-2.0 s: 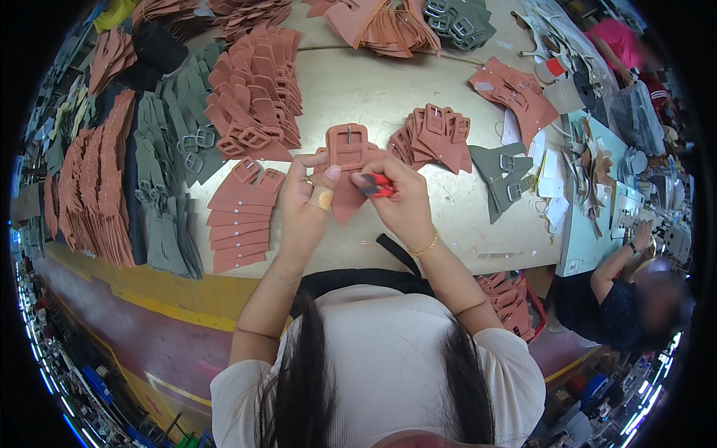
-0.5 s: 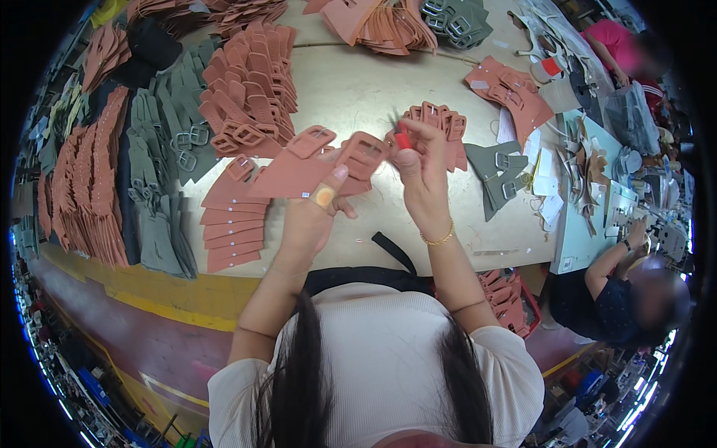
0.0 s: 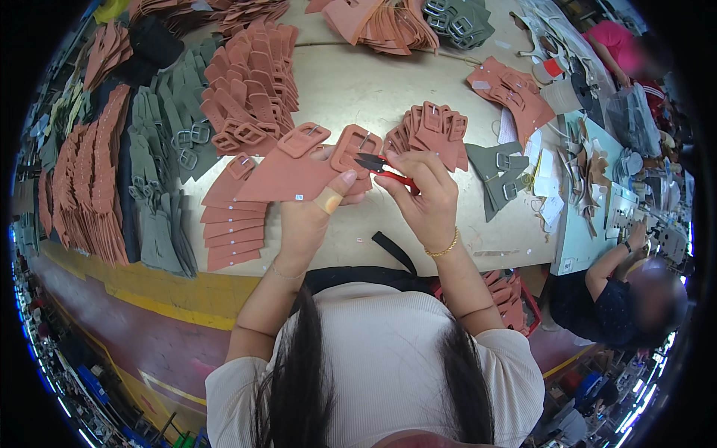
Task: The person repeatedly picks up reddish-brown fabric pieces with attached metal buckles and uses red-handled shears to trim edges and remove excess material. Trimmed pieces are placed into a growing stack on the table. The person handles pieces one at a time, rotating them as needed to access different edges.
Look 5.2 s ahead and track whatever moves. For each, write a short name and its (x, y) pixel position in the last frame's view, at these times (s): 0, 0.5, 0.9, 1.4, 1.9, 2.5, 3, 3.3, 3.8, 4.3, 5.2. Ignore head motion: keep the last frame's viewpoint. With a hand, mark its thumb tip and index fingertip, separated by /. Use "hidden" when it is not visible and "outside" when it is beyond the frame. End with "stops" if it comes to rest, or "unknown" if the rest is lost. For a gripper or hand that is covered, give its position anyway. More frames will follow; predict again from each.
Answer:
red-handled thread snips: (384, 169) (382, 171) (390, 185) (401, 181) (408, 162) (399, 179) (400, 177) (397, 181) (400, 180) (382, 200) (383, 200)
reddish-brown double-buckle piece: (308, 172) (310, 172) (306, 171) (334, 173) (344, 200) (342, 213) (341, 213) (340, 212) (341, 210) (342, 212) (347, 210)
left hand: (350, 172)/(346, 150) (350, 174)/(344, 150) (330, 160)/(337, 140) (333, 169)/(350, 175) (346, 177)/(351, 185) (349, 181)/(354, 198) (350, 181)/(356, 198) (353, 181)/(357, 201) (355, 183)/(359, 202) (361, 167)/(366, 175) (366, 159)/(376, 166)
right hand: (380, 179)/(391, 156) (378, 180)/(389, 162) (358, 186)/(372, 174) (382, 176)/(377, 149) (388, 184)/(393, 146) (398, 198)/(399, 172) (398, 196)/(400, 173) (400, 195)/(402, 173) (401, 196)/(402, 174) (386, 219)/(381, 188) (386, 217)/(383, 192)

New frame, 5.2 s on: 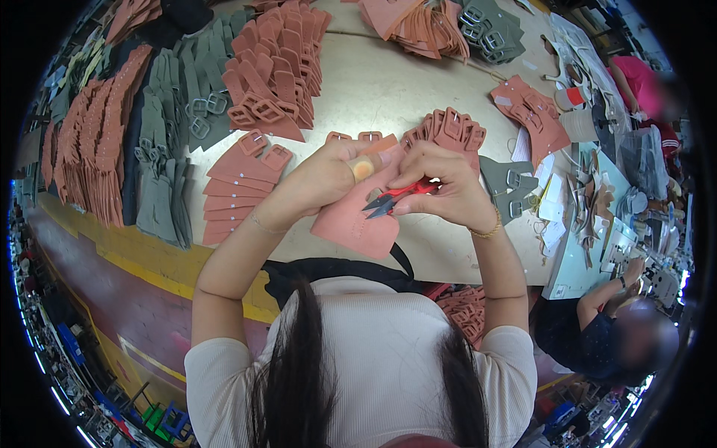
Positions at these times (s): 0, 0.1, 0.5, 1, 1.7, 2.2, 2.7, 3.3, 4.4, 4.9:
red-handled thread snips: (395, 197) (398, 198) (396, 198) (397, 198) (443, 173) (440, 182) (438, 177) (424, 176) (381, 170) (398, 166)
reddish-brown double-buckle piece: (357, 202) (357, 201) (356, 204) (350, 208) (242, 145) (257, 153) (251, 156) (250, 168) (245, 155) (245, 155)
reddish-brown double-buckle piece: (353, 139) (353, 139) (353, 139) (353, 139) (353, 139) (353, 139) (353, 139) (353, 139) (356, 187) (359, 181)
left hand: (385, 154)/(392, 163) (386, 155)/(392, 164) (394, 156)/(396, 172) (391, 163)/(401, 167) (256, 163)/(276, 135) (274, 185)/(272, 153) (280, 165)/(265, 136) (286, 179)/(267, 145) (358, 172)/(347, 149) (342, 154)/(345, 146)
right hand: (396, 215)/(397, 189) (397, 215)/(398, 189) (397, 215)/(398, 190) (395, 215)/(396, 192) (442, 179)/(440, 167) (437, 189)/(438, 177) (442, 179)/(439, 173) (429, 174)/(423, 165) (379, 181)/(386, 155) (382, 174)/(397, 152)

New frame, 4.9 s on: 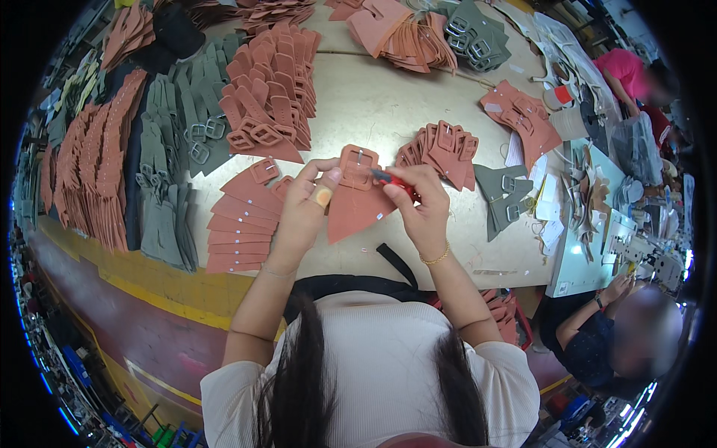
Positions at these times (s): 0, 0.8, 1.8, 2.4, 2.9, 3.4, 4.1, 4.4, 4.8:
red-handled thread snips: (395, 183) (411, 162) (385, 170) (416, 175) (424, 190) (413, 171) (410, 181) stops
reddish-brown double-buckle piece: (360, 200) (354, 197) (320, 178) (323, 178) (331, 176) (365, 192) (354, 215) stops
left hand: (341, 175)/(344, 166) (309, 157)/(330, 155) (350, 175)/(344, 150) (343, 175)/(351, 157) (333, 172)/(356, 165) (360, 182)/(362, 177) (360, 179)/(368, 187) stops
right hand: (381, 192)/(393, 169) (394, 162)/(382, 150) (387, 185)/(400, 166) (393, 189)/(407, 169) (409, 182)/(406, 150) (390, 184)/(393, 158) (411, 205)/(401, 172) stops

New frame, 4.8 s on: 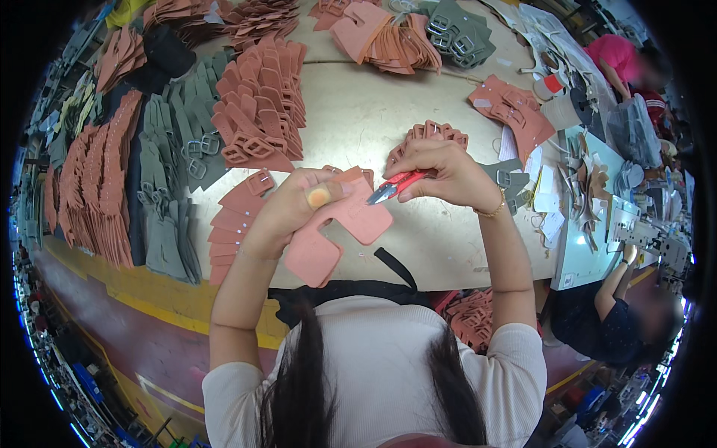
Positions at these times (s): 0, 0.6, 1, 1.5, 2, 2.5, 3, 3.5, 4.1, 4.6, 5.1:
red-handled thread snips: (397, 185) (405, 179) (380, 206) (379, 201) (383, 202) (383, 202) (411, 173) (430, 173) (430, 177) (400, 183) (374, 192)
reddish-brown double-buckle piece: (337, 217) (320, 215) (322, 215) (321, 219) (325, 221) (327, 223) (292, 226) (235, 205) (252, 186) stops
reddish-brown double-buckle piece: (345, 172) (345, 172) (345, 172) (345, 172) (345, 172) (345, 172) (345, 172) (345, 172) (346, 197) (349, 195) (347, 207)
left hand: (348, 186)/(359, 191) (351, 171)/(356, 188) (352, 162)/(360, 175) (364, 163)/(370, 170) (368, 160)/(373, 170) (369, 162)/(376, 173) (338, 172)/(343, 172) (272, 216)/(281, 196) (344, 183)/(336, 167) (338, 187)/(336, 165) (344, 212)/(345, 170)
right hand: (404, 204)/(393, 176) (400, 200)/(389, 168) (386, 224)/(383, 193) (387, 216)/(384, 190) (390, 216)/(386, 191) (388, 210)/(387, 191) (416, 180)/(416, 168) (438, 175)/(429, 167) (431, 183)/(419, 173) (392, 192)/(396, 171) (378, 204)/(383, 184)

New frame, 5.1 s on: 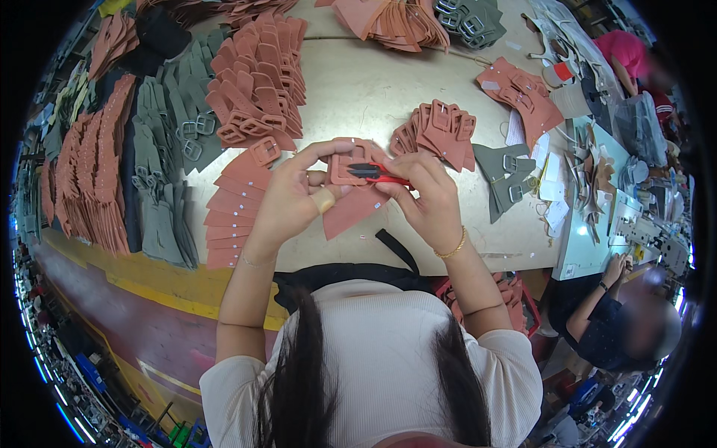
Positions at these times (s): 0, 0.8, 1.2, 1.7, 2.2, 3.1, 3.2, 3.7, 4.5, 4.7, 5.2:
red-handled thread snips: (378, 174) (383, 175) (395, 193) (411, 157) (406, 141) (383, 160) (383, 160) (413, 181) (413, 169) (412, 170) (398, 172)
reddish-brown double-buckle piece: (354, 194) (358, 195) (361, 190) (342, 184) (318, 157) (305, 159) (305, 159) (311, 156) (361, 187) (335, 213) (326, 226)
left hand: (345, 194)/(347, 149) (354, 186)/(354, 145) (354, 184)/(353, 144) (303, 138)/(330, 134) (343, 164)/(345, 137) (346, 162)/(353, 144) (344, 162)/(352, 145) (337, 157)/(339, 129) (357, 176)/(355, 164) (339, 163)/(357, 185) (346, 168)/(350, 190)
right hand: (381, 185)/(388, 165) (383, 184)/(393, 167) (366, 190)/(380, 181) (389, 162)/(375, 154) (383, 146)/(398, 126) (379, 171)/(391, 148) (379, 170)/(390, 149) (381, 175)/(390, 172) (382, 182)/(395, 163) (408, 187)/(417, 158) (401, 187)/(400, 163)

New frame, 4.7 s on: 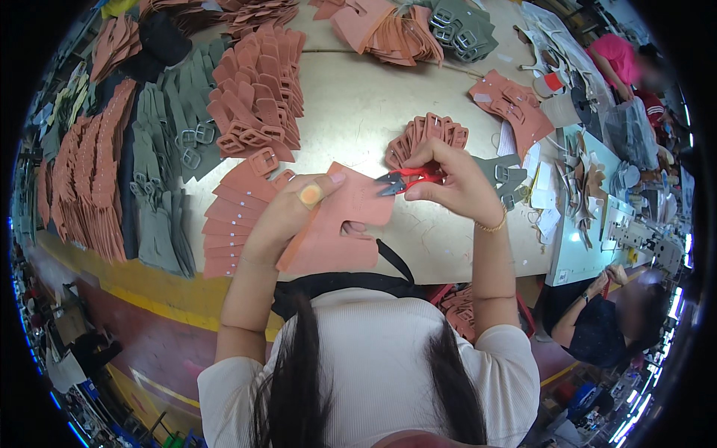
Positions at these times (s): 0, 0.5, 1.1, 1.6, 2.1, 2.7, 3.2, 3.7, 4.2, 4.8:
red-handled thread snips: (408, 180) (394, 182) (402, 168) (392, 173) (397, 169) (445, 160) (447, 158) (466, 111) (400, 171) (414, 195)
reddish-brown double-buckle piece: (334, 222) (325, 234) (332, 224) (337, 175) (340, 178) (267, 178) (259, 183) (272, 173) stops
stack of reddish-brown buckle pieces: (428, 141) (428, 141) (428, 141) (428, 141) (428, 141) (428, 141) (428, 141) (429, 148) (375, 199) (379, 199)
left hand: (338, 173)/(354, 195) (345, 178)/(348, 199) (343, 168)/(351, 191) (284, 140)/(321, 129) (288, 142)/(318, 129) (264, 187)/(282, 165) (281, 207)/(284, 174) (390, 175)/(374, 131) (355, 191)/(353, 153) (368, 197)/(354, 175)
right hand: (404, 196)/(412, 169) (397, 197)/(396, 174) (396, 181)/(400, 162) (376, 187)/(401, 170) (388, 180)/(408, 169) (444, 167)/(451, 164) (453, 155)/(450, 155) (456, 108)/(456, 110) (396, 171)/(399, 175) (404, 195)/(415, 178)

